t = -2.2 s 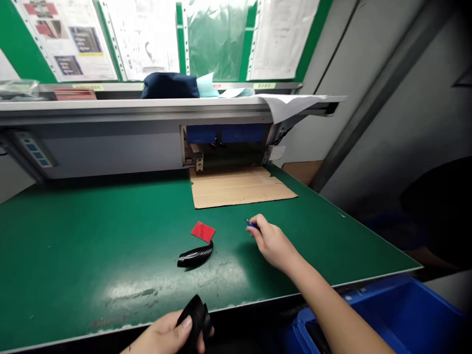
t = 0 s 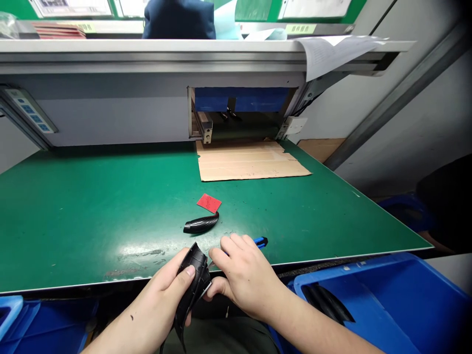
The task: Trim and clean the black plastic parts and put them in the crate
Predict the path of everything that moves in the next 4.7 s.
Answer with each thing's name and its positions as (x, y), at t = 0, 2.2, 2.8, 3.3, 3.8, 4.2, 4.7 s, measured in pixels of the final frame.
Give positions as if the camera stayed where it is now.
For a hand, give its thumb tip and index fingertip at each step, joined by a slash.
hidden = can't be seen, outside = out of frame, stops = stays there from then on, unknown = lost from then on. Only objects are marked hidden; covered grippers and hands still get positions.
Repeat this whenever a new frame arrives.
blue utility knife: (257, 243) hidden hidden (407, 294) (277, 255) (263, 254) (255, 262)
pair of curved black plastic parts: (192, 285) (383, 320) (350, 296) (353, 297) (359, 299) stops
curved black plastic part: (201, 224) (201, 224) (210, 224) (222, 224) (197, 275) (185, 272) (184, 267)
right hand: (197, 283)/(219, 264) (397, 332)/(405, 338) (365, 301)/(370, 304) (370, 276)/(364, 270) (237, 305)/(224, 265) (210, 287)/(223, 277) (218, 288)/(229, 290)

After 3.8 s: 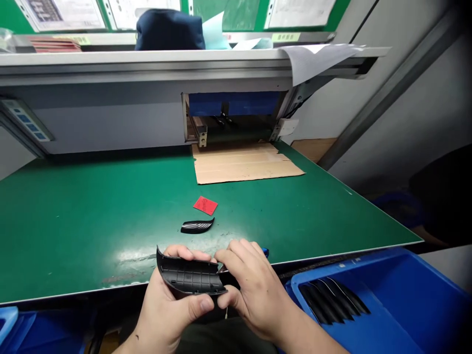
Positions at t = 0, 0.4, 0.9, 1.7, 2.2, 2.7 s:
blue utility knife: (264, 253) (256, 255) (248, 262) (238, 272) (216, 254) (251, 258)
curved black plastic part: (190, 276) (179, 274) (177, 269) (202, 224) (178, 262) (180, 296)
curved black plastic part: (197, 226) (197, 226) (197, 226) (204, 229) (189, 239) (181, 265)
left hand: (212, 292)/(187, 257) (200, 291)/(181, 261) (192, 285)/(179, 256) (197, 230)/(201, 226) (183, 239)/(187, 225) (174, 268)/(173, 244)
right hand: (227, 303)/(218, 267) (203, 288)/(218, 279) (209, 288)/(223, 291) (224, 266)/(230, 273) (204, 270)/(206, 257) (203, 288)/(209, 272)

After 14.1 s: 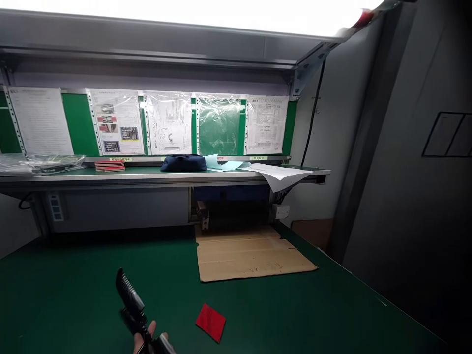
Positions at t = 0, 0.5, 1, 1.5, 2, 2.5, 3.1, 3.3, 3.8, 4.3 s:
red square cleaning pad: (211, 322) (211, 322) (193, 331) outside (185, 339) (185, 343) outside outside (197, 348) (208, 345)

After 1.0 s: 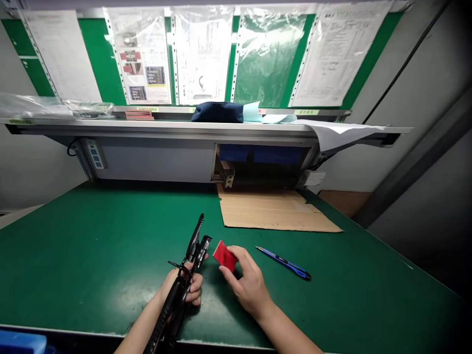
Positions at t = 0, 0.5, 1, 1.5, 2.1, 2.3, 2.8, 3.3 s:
red square cleaning pad: (224, 257) (210, 276) (219, 260) (219, 262) (228, 272) (228, 275) (232, 266) (236, 267)
black plastic parts on a sprue: (181, 283) (187, 285) (191, 279) (192, 280) (191, 279) (189, 280) (217, 287) (221, 319)
left hand: (196, 260)/(201, 276) (200, 263)/(192, 290) (202, 263)/(196, 286) (203, 264)/(202, 281) (204, 266)/(208, 277) (202, 264)/(210, 274) (214, 309)/(210, 260) (225, 324)/(211, 327)
right hand: (226, 264)/(227, 250) (215, 278)/(207, 262) (218, 272)/(209, 259) (219, 273)/(210, 260) (228, 275)/(218, 259) (228, 279)/(217, 268) (235, 292)/(223, 273) (222, 324)/(228, 314)

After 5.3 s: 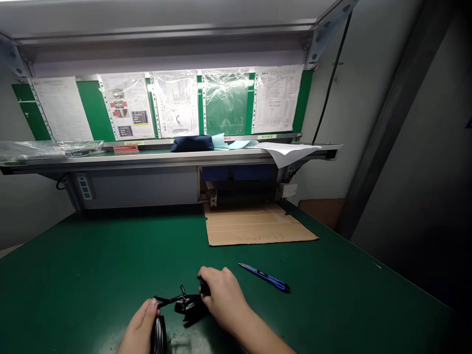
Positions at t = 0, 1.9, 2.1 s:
blue utility knife: (265, 277) (248, 265) (251, 270)
right hand: (206, 295)/(202, 288) (238, 266)/(238, 260) (247, 265)/(246, 269)

